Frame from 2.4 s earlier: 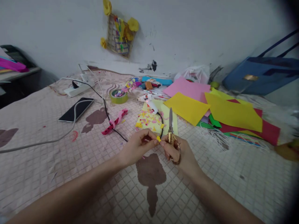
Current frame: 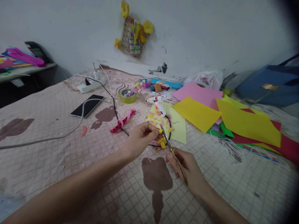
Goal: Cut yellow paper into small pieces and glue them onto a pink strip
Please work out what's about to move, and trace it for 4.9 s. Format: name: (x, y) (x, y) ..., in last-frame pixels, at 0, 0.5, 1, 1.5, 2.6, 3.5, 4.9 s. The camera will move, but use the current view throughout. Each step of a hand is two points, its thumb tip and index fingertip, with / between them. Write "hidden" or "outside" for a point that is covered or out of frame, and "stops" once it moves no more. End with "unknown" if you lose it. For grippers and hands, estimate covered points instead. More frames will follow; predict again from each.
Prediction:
gold-handled scissors: (171, 149) (171, 149) (171, 149) (171, 150) (187, 135) (190, 135) (185, 142)
small yellow paper piece: (160, 131) (160, 132) (160, 132) (159, 132) (148, 129) (146, 124) hidden
small yellow paper piece: (162, 144) (162, 144) (162, 144) (162, 144) (162, 144) (162, 144) (170, 146)
left hand: (161, 132)/(158, 134) (161, 132)/(158, 134) (160, 132)/(157, 134) (160, 133)/(157, 135) (148, 129)/(147, 131) (149, 125)/(152, 124) (172, 144)/(168, 147)
right hand: (166, 154)/(167, 164) (166, 154)/(168, 165) (168, 153)/(171, 166) (169, 154)/(172, 169) (187, 143)/(193, 146) (189, 142)/(195, 144) (174, 146)/(175, 152)

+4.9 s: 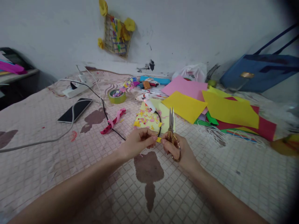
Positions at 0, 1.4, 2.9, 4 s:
gold-handled scissors: (171, 134) (170, 134) (171, 135) (161, 142)
small yellow paper piece: (159, 139) (158, 141) (158, 144) (150, 128)
left hand: (160, 138)/(156, 141) (160, 140)/(155, 145) (159, 141)/(161, 149) (151, 131)/(148, 132)
right hand: (162, 139)/(163, 145) (161, 140)/(163, 146) (161, 142)/(160, 146) (158, 145)/(159, 157)

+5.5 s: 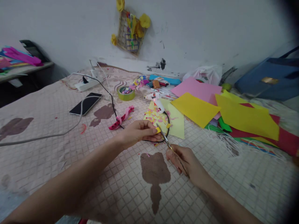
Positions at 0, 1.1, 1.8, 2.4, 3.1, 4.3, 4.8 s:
gold-handled scissors: (169, 145) (179, 137) (175, 139) (179, 137) (170, 145) stops
small yellow paper piece: (158, 129) (166, 142) (164, 147) (167, 142) (159, 130) stops
left hand: (160, 132)/(156, 132) (169, 144)/(163, 145) (162, 148)/(162, 149) (169, 146)/(165, 146) (161, 133)/(157, 134) (159, 132)/(154, 132) (158, 132)/(153, 132)
right hand: (166, 150)/(171, 163) (168, 144)/(170, 151) (167, 147)/(167, 150) (169, 144)/(169, 148) (167, 148)/(170, 161) (167, 150)/(173, 163) (167, 149)/(168, 162)

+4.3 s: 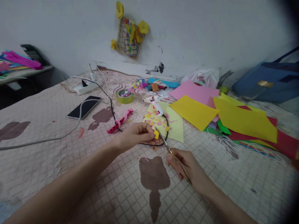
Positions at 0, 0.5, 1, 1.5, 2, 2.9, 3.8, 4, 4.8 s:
gold-handled scissors: (169, 149) (169, 149) (169, 149) (168, 148) (168, 148) (182, 141) (168, 149) stops
small yellow paper piece: (156, 134) (156, 133) (157, 132) (158, 132) (158, 132) (168, 147) (158, 132) stops
left hand: (158, 136)/(153, 136) (157, 136)/(152, 135) (159, 135)/(154, 135) (159, 135)/(155, 136) (159, 134)/(155, 135) (169, 149)/(167, 154) (160, 133)/(157, 136) stops
right hand: (166, 154)/(172, 167) (167, 153)/(167, 166) (166, 153)/(168, 167) (166, 152)/(170, 167) (166, 151)/(170, 166) (171, 146)/(173, 154) (165, 153)/(170, 166) stops

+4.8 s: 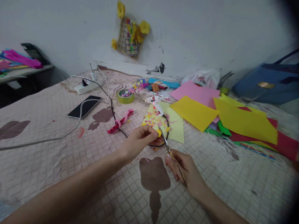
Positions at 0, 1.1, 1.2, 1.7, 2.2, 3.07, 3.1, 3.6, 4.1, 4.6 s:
gold-handled scissors: (168, 149) (168, 149) (168, 149) (168, 150) (168, 150) (168, 149) (168, 150) (178, 140) (175, 145) (183, 142)
small yellow paper piece: (159, 133) (158, 131) (158, 131) (159, 132) (159, 132) (158, 132) (158, 132) (166, 149) (165, 157) (167, 147)
left hand: (161, 134)/(157, 136) (160, 132)/(157, 136) (160, 132)/(157, 136) (161, 133)/(158, 137) (161, 133)/(158, 136) (160, 133)/(158, 136) (160, 133)/(157, 136) (169, 149)/(164, 152) (168, 158)/(165, 160) (170, 148)/(166, 150)
right hand: (166, 153)/(169, 167) (166, 154)/(167, 169) (165, 154)/(167, 168) (164, 152)/(166, 166) (164, 154)/(166, 167) (163, 154)/(165, 167) (163, 154)/(165, 166) (171, 145)/(176, 159) (167, 154)/(169, 158) (171, 146)/(172, 152)

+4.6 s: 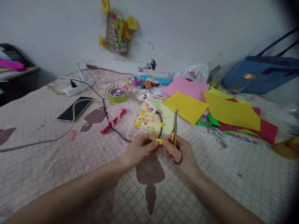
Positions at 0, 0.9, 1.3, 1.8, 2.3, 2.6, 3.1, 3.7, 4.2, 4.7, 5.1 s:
gold-handled scissors: (174, 136) (164, 141) (162, 144) (163, 144) (162, 145) (162, 145) (162, 145) stops
small yellow paper piece: (160, 142) (150, 127) (150, 128) (150, 129) (150, 129) (150, 130) (149, 129) (150, 128) (150, 128) (148, 130) (149, 132)
left hand: (162, 142)/(159, 145) (151, 128)/(148, 130) (151, 129)/(149, 131) (151, 129)/(148, 131) (151, 128)/(147, 130) (151, 127)/(148, 130) (150, 127)/(148, 130) (151, 128)/(148, 131) (151, 128)/(148, 131) (149, 130)/(146, 132) (150, 132)/(146, 133)
right hand: (164, 141)/(165, 146) (161, 146)/(167, 158) (160, 148)/(164, 161) (160, 148)/(165, 161) (159, 149)/(166, 161) (159, 150)/(166, 161) (158, 152)/(168, 162) (158, 149)/(162, 162) (158, 151)/(162, 163) (157, 151)/(164, 164) (157, 152)/(165, 164)

